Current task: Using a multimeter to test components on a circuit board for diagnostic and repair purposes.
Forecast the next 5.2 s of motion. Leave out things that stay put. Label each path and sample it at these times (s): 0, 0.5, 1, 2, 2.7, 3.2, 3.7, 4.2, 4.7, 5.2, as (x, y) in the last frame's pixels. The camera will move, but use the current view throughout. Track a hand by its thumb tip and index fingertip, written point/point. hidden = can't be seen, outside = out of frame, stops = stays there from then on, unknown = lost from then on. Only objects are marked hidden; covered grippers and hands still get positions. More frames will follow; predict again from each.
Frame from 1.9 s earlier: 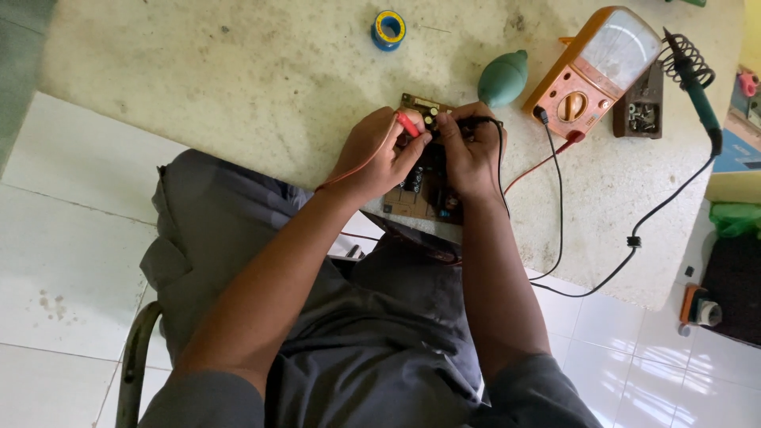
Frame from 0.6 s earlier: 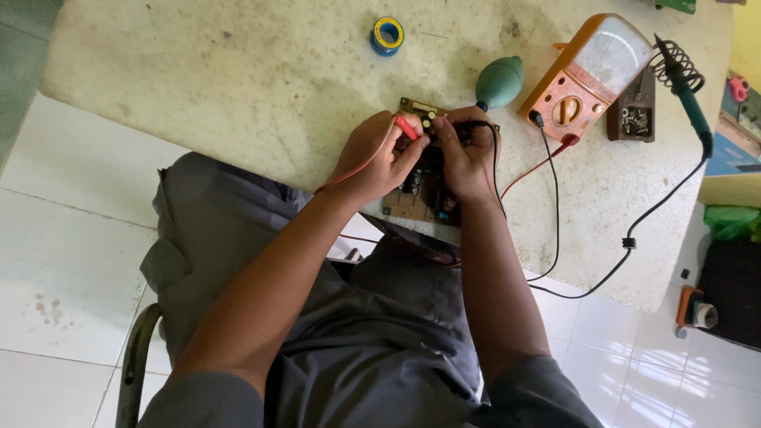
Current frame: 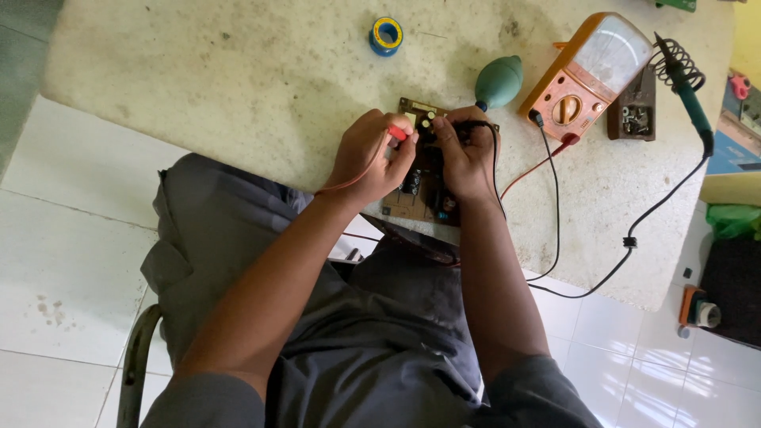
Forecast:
red multimeter probe: (397, 132) (401, 140) (414, 134) (415, 129) stops
black multimeter probe: (459, 125) (459, 125) (460, 125) (459, 128) (461, 126) (463, 128) (527, 142) (503, 149) (489, 154) (491, 152)
left hand: (415, 133)/(410, 135) (418, 136)/(417, 140) (425, 135)/(425, 119) (424, 136)/(429, 107) (425, 136)/(427, 121) (425, 134)/(421, 135) stops
right hand: (439, 114)/(445, 125) (440, 113)/(445, 124) (439, 116)/(442, 125) (436, 116)/(441, 123) (440, 116)/(443, 125) (443, 115)/(445, 123) (525, 130)/(520, 139) (487, 139)/(492, 144) (474, 142)/(478, 141) (479, 139)/(483, 140)

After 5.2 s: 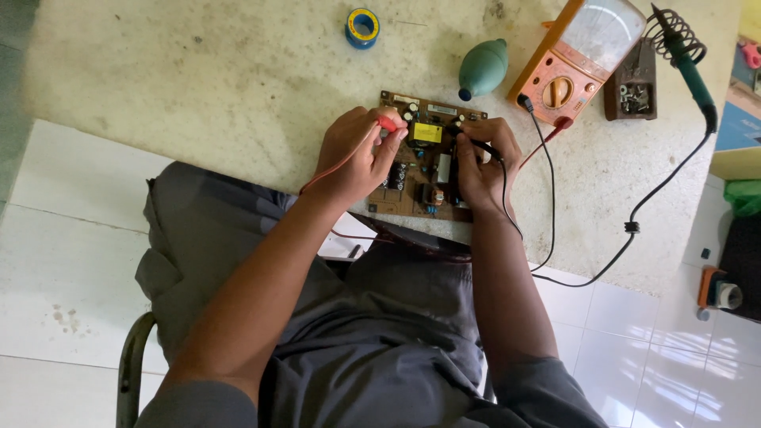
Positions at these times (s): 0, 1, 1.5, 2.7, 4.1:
black multimeter probe: (477, 143) (483, 142) (492, 147) (492, 144) (469, 122)
right hand: (464, 130)/(467, 131) (468, 129)/(471, 129) (477, 136)/(484, 140) (479, 132)/(483, 136) (455, 118)/(461, 111)

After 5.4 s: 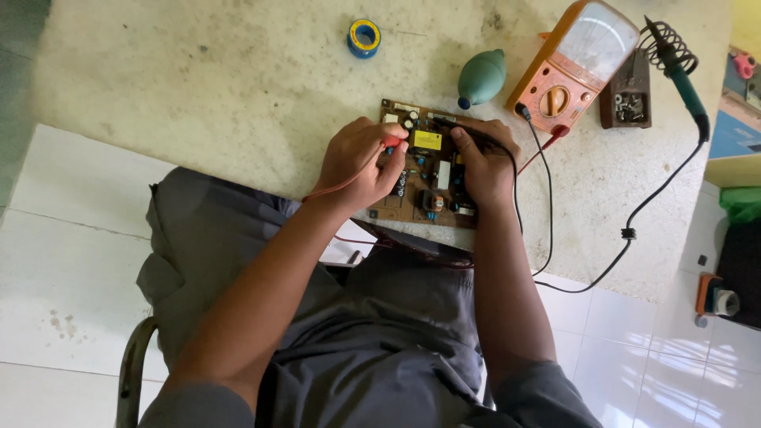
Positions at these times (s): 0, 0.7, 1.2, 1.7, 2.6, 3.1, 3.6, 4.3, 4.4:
red multimeter probe: (392, 141) (392, 83) (398, 87) (400, 88) stops
black multimeter probe: (465, 130) (467, 129) (465, 128) (465, 128) (482, 141) (481, 143) (479, 143) (499, 129) (500, 123)
left hand: (405, 143)/(404, 139) (416, 93)/(411, 89) (420, 99)/(415, 91) stops
right hand: (451, 127)/(456, 122) (453, 126)/(458, 124) (455, 125)/(458, 120) (451, 126)/(456, 122) (468, 125)/(470, 131) (469, 128)/(470, 133) (462, 130)/(467, 136) (504, 122)/(489, 123) (498, 115)/(480, 118)

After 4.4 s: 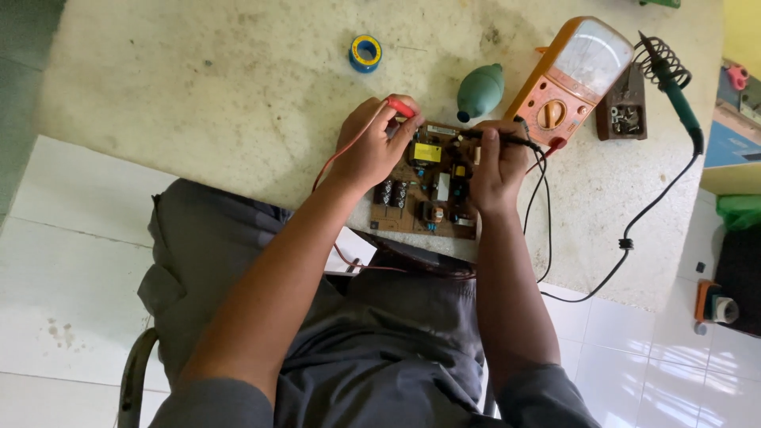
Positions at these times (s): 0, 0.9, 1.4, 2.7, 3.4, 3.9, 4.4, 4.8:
black multimeter probe: (498, 137) (483, 117) (476, 121) stops
right hand: (496, 129)/(479, 132) (470, 112)/(459, 121) stops

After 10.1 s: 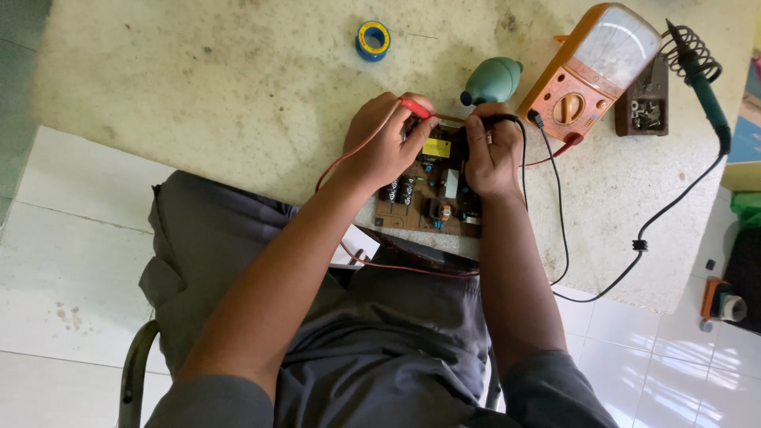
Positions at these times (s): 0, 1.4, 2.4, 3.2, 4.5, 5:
red multimeter probe: (417, 108) (381, 94) (383, 96) (383, 97) (382, 95) (337, 138)
black multimeter probe: (489, 120) (490, 119) (491, 118) (472, 110) (463, 118) (465, 118)
left hand: (434, 117)/(431, 112) (405, 105)/(405, 105) (409, 107)/(403, 107) (406, 107)/(403, 106) (408, 106)/(403, 103) (368, 147)/(363, 145)
right hand: (473, 115)/(469, 118) (474, 117)/(470, 119) (475, 113)/(470, 121) (461, 103)/(453, 109) (452, 107)/(443, 113) (454, 110)/(445, 115)

